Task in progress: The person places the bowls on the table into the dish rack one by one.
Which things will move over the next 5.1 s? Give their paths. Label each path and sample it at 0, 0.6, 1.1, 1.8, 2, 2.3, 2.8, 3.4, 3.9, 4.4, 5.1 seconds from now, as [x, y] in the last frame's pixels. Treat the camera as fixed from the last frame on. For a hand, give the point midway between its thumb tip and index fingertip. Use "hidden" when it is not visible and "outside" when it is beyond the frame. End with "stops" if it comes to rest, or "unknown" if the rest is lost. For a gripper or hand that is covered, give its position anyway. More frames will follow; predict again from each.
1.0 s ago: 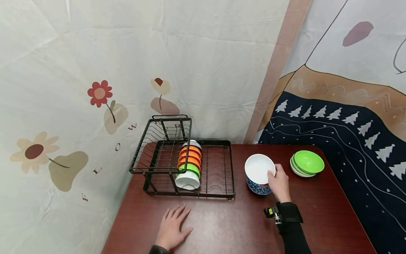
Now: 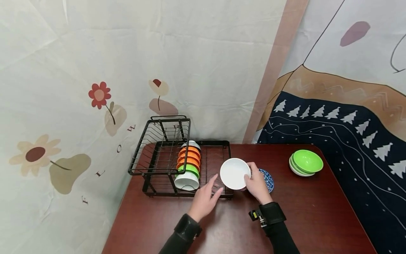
white bowl: [235, 174] [227, 178] [220, 174] [216, 154] [215, 148] [215, 143] [219, 145] [218, 148] [218, 149] [217, 149] [214, 149]
left hand: [221, 183] [218, 184] [210, 174] [207, 152] [208, 145] [211, 141] [216, 140] [215, 143] [212, 143] [213, 146] [223, 167]
right hand: [247, 171] [238, 175] [253, 173] [282, 204] [281, 208] stops

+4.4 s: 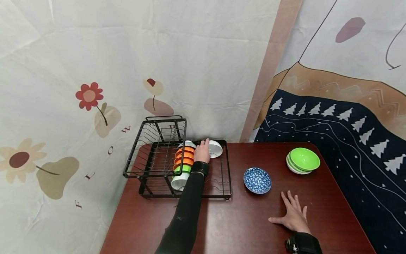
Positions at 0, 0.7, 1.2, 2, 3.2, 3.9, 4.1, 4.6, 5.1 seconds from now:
blue patterned bowl: [258, 181] [258, 181] [258, 181] [258, 181] [258, 183] [246, 177] [238, 179] [223, 183] [223, 183]
left hand: [210, 146] [220, 167] [197, 203] [188, 223] [188, 223] [211, 198] [217, 188] [219, 179] [216, 180]
right hand: [278, 207] [278, 207] [278, 207] [279, 206] [269, 185] [258, 178] [250, 177] [236, 179] [234, 178]

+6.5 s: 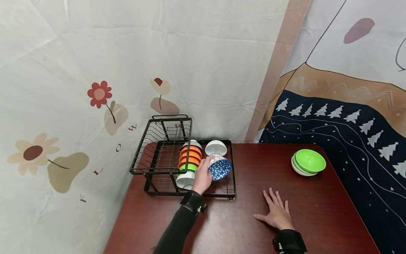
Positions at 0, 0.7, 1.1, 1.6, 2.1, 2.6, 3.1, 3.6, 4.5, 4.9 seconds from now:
blue patterned bowl: [219, 168] [220, 160] [222, 158] [220, 154] [220, 152] [218, 153] stops
left hand: [213, 165] [216, 158] [218, 156] [216, 149] [216, 148] [211, 147] [213, 149] [217, 156] [194, 215] [194, 217]

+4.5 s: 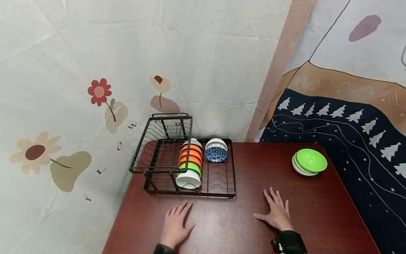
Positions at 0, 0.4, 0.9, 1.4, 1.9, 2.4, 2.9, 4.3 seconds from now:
bright green bowl: [311, 160] [311, 160] [311, 160] [311, 159] [311, 160] [288, 163] [263, 169] [260, 171]
pale blue bowl: [305, 169] [305, 169] [305, 169] [305, 169] [304, 170] [283, 174] [259, 181] [262, 178]
stacked green and white bowls: [303, 173] [303, 173] [303, 173] [303, 172] [301, 173] [281, 176] [257, 183] [259, 187]
right hand: [261, 205] [261, 205] [294, 180] [330, 165] [322, 169] [300, 171] [275, 174] [277, 169]

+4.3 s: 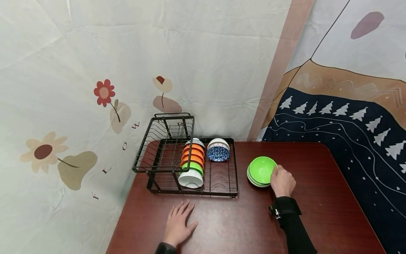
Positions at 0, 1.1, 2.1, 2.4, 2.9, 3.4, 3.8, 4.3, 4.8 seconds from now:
bright green bowl: [263, 170] [258, 164] [233, 170] [229, 165] [224, 156] [222, 152] [222, 154] [221, 159] [221, 159]
left hand: [196, 216] [213, 194] [225, 170] [219, 163] [214, 153] [214, 150] [215, 149] [214, 150] [213, 155]
right hand: [279, 168] [273, 163] [247, 165] [256, 163] [280, 188] unknown

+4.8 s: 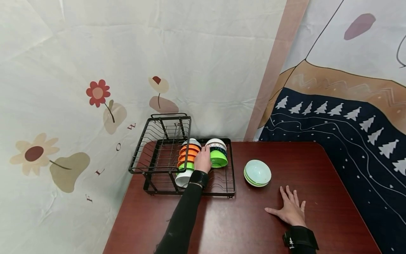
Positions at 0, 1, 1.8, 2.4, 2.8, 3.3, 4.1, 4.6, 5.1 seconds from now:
left hand: [210, 155] [211, 150] [210, 153] [208, 156] [201, 180] [190, 212] [189, 216] stops

